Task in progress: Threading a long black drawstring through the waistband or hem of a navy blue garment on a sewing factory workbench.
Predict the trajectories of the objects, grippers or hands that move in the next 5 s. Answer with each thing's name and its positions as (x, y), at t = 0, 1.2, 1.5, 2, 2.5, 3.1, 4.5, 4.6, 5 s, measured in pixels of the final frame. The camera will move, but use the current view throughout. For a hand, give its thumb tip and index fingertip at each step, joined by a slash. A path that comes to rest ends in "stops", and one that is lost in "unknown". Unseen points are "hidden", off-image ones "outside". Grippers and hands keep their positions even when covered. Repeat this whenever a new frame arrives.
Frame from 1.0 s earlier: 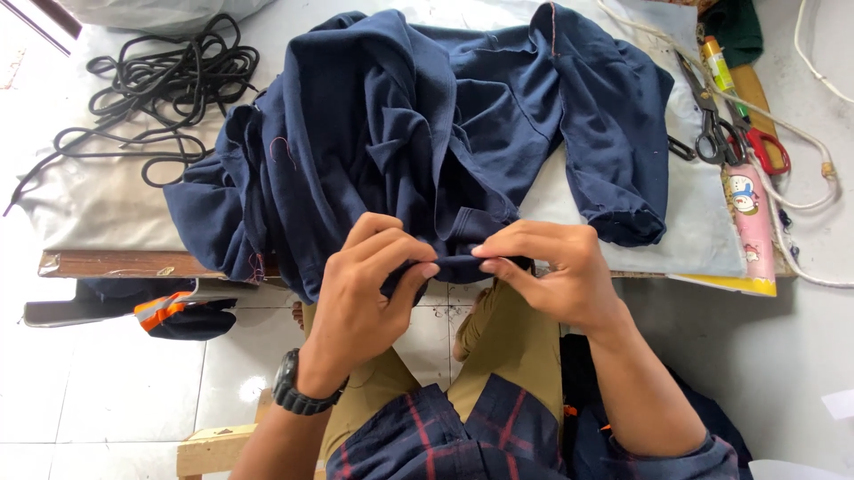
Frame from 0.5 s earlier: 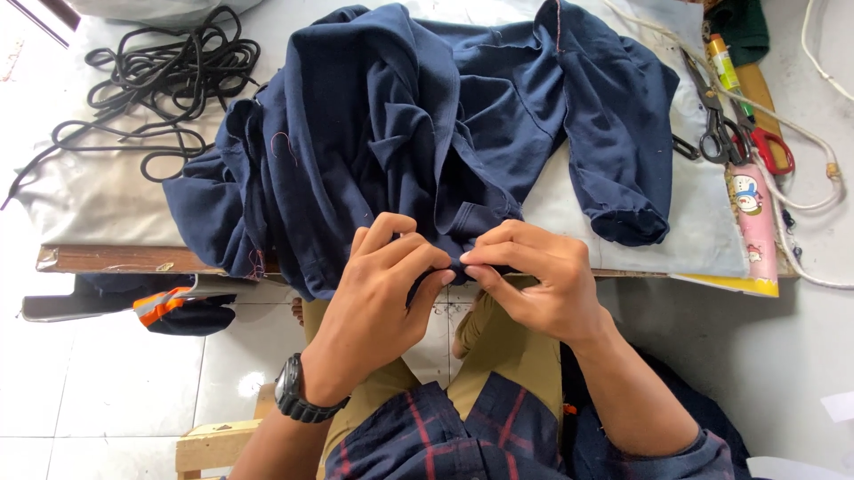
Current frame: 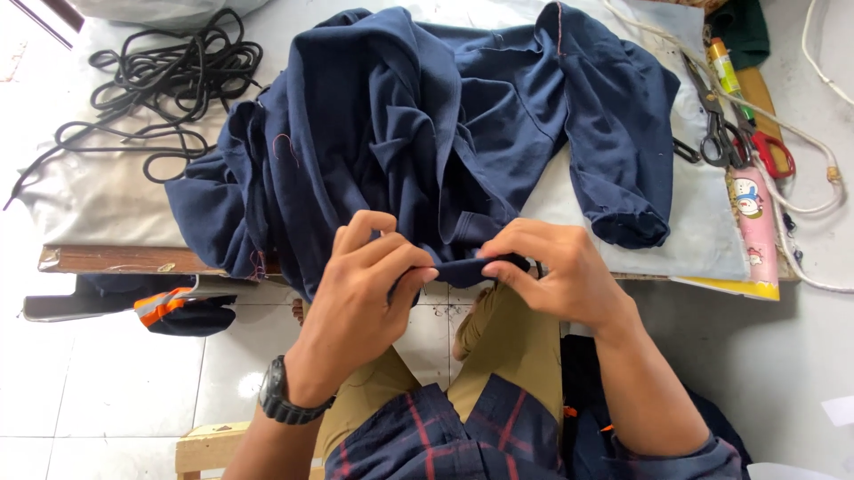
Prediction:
left hand: (434, 264)/(432, 272) (430, 261)/(423, 271) (448, 261)/(442, 272) (461, 285)/(442, 270) (413, 275)/(412, 267) (444, 275)/(439, 271) (441, 259)/(443, 267) (436, 254)/(437, 262) (413, 238)/(418, 250)
right hand: (481, 265)/(479, 260) (483, 261)/(480, 262) (460, 262)/(456, 267) (459, 274)/(453, 282) (484, 254)/(483, 255) (480, 250)/(480, 254) (465, 267)/(473, 265) (474, 263)/(483, 264) (474, 253)/(477, 252)

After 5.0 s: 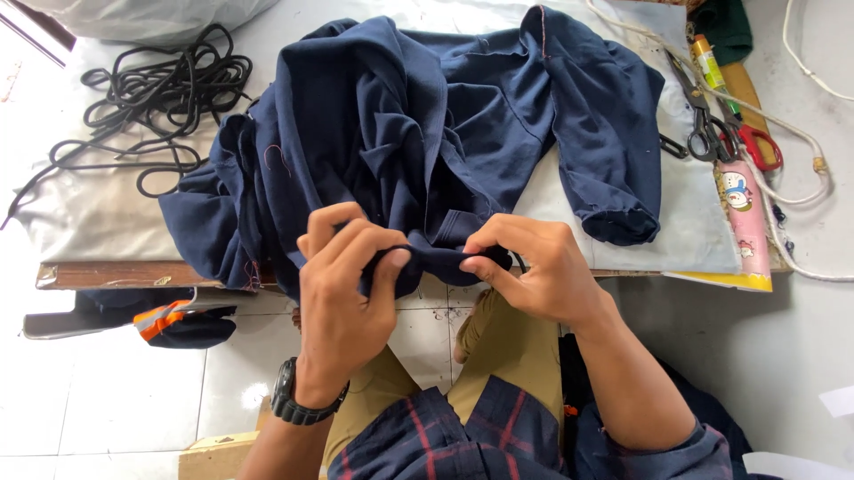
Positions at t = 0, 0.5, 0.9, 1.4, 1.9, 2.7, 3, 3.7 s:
left hand: (403, 242)/(409, 254) (438, 252)/(443, 259) (455, 260)/(451, 261) (431, 254)/(430, 265) (336, 235)/(339, 245) (439, 270)/(431, 268) (448, 280)/(441, 278) (439, 280)/(422, 281)
right hand: (465, 255)/(468, 254) (453, 254)/(445, 249) (461, 255)/(459, 263) (472, 268)/(466, 262) (517, 232)/(510, 232) (455, 267)/(455, 270) (450, 275)/(452, 284) (454, 295)/(446, 274)

